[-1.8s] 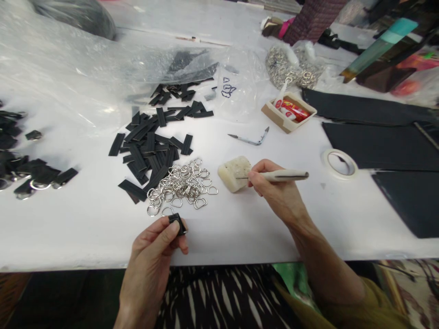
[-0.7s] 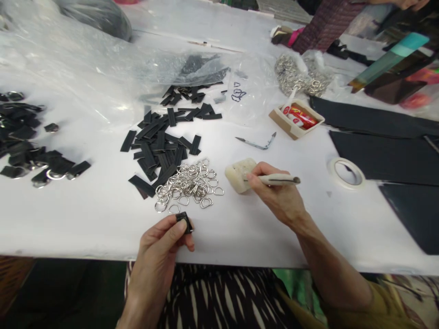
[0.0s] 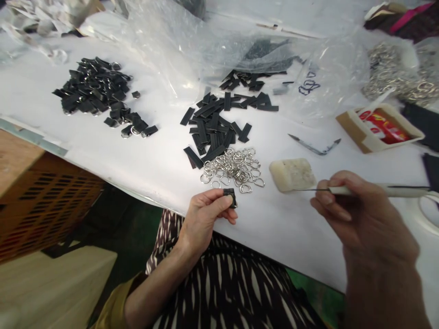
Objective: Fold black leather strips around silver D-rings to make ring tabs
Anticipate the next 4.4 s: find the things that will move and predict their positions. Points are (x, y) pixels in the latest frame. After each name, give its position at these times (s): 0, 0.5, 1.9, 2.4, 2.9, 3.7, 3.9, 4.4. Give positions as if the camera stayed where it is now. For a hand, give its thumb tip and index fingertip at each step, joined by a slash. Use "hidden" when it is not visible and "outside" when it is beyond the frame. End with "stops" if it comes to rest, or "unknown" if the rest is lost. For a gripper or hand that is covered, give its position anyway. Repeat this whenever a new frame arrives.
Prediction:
awl with white wrapped handle: (364, 190) (302, 193) (277, 194) (301, 207) (264, 209) (252, 201) stops
folded black leather tab with D-ring: (230, 197) (228, 201) (221, 198) stops
left hand: (234, 196)/(231, 204) (232, 202)/(231, 203) (224, 196)/(223, 202) (222, 196)/(221, 201) (220, 196)/(219, 196) stops
right hand: (337, 175)/(334, 185) (272, 182)/(272, 196) (251, 185)/(253, 197) (263, 197)/(264, 199) (239, 192)/(238, 189) (228, 193)/(231, 191) stops

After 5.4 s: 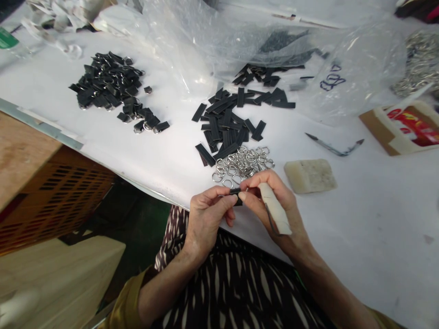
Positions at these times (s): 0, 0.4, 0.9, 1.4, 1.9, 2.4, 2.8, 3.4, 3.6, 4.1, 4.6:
awl with white wrapped handle: (272, 203) (277, 203) (297, 208) (334, 214) (314, 201) (310, 198) (309, 189) (310, 187) (306, 180) (312, 198) (267, 208)
folded black leather tab with D-ring: (235, 196) (238, 192) (235, 193) (233, 195) (234, 197) (238, 198) (241, 201) (245, 206) (246, 206) (235, 197) (232, 196)
left hand: (236, 195)/(235, 195) (242, 197)/(242, 191) (239, 195)/(241, 192) (239, 199)/(237, 191) (238, 201)/(241, 193) (239, 201)/(244, 196) (241, 202)/(247, 201) (246, 206)/(248, 208) (245, 205)/(245, 208) (233, 195)/(234, 195) (230, 194)/(230, 191)
right hand: (244, 194)/(250, 191) (247, 190)/(254, 188) (263, 191)/(266, 188) (283, 198)/(273, 203) (266, 193)/(269, 204) (265, 192)/(269, 204) (269, 189)/(273, 203) (271, 191)/(279, 206) (273, 178)/(286, 198) (270, 185)/(271, 181) (240, 197)/(247, 193)

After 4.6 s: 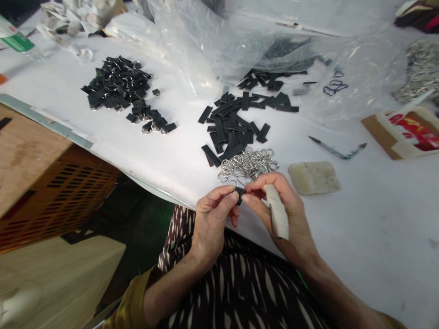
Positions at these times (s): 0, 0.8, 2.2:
left hand: (237, 193)/(237, 190) (245, 198)/(244, 203) (247, 195)/(253, 196)
right hand: (247, 196)/(254, 191) (254, 198)/(254, 192) (256, 193)/(258, 189)

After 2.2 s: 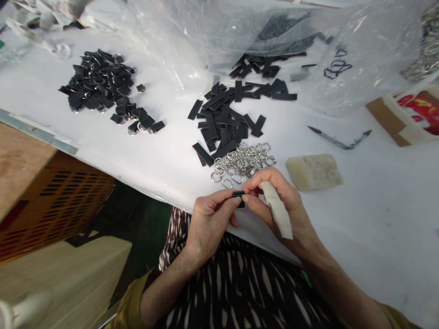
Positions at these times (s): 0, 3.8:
awl with white wrapped handle: (275, 206) (288, 198)
left hand: (240, 197)/(247, 197) (129, 97)/(141, 94)
right hand: (249, 195)/(251, 192) (262, 182)/(264, 178)

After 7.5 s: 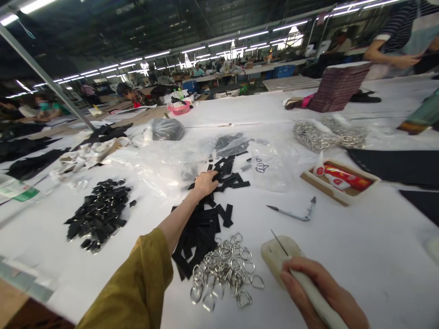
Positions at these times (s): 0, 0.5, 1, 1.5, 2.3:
awl with white wrapped handle: (310, 292) (306, 307) (297, 312) outside (257, 328)
bunch of black leather strips: (211, 184) (202, 209) (193, 216) (191, 212) (191, 212)
left hand: (220, 181)/(218, 175) (208, 206)/(217, 198) (194, 216)/(199, 206) (188, 282)/(194, 274) (184, 284)/(186, 269)
right hand: (283, 272)/(286, 273) (273, 274)/(274, 271) (263, 284)/(264, 279) (244, 316)/(245, 297) (240, 306)/(232, 294)

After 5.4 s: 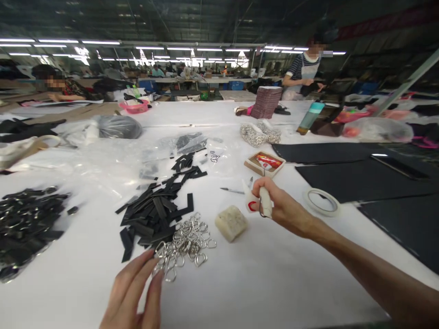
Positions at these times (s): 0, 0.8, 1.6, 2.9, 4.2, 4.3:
awl with white wrapped handle: (265, 197) (265, 232) (278, 232) (258, 227) stops
small white and red glue bottle: (253, 200) (247, 240) (254, 233) (246, 227) stops
small white glue cap: (246, 185) (230, 228) (214, 219) (206, 271) (230, 271) (237, 265)
right hand: (255, 204)/(256, 196) (249, 239)/(252, 231) (256, 232)/(262, 223) (258, 229)/(250, 228) stops

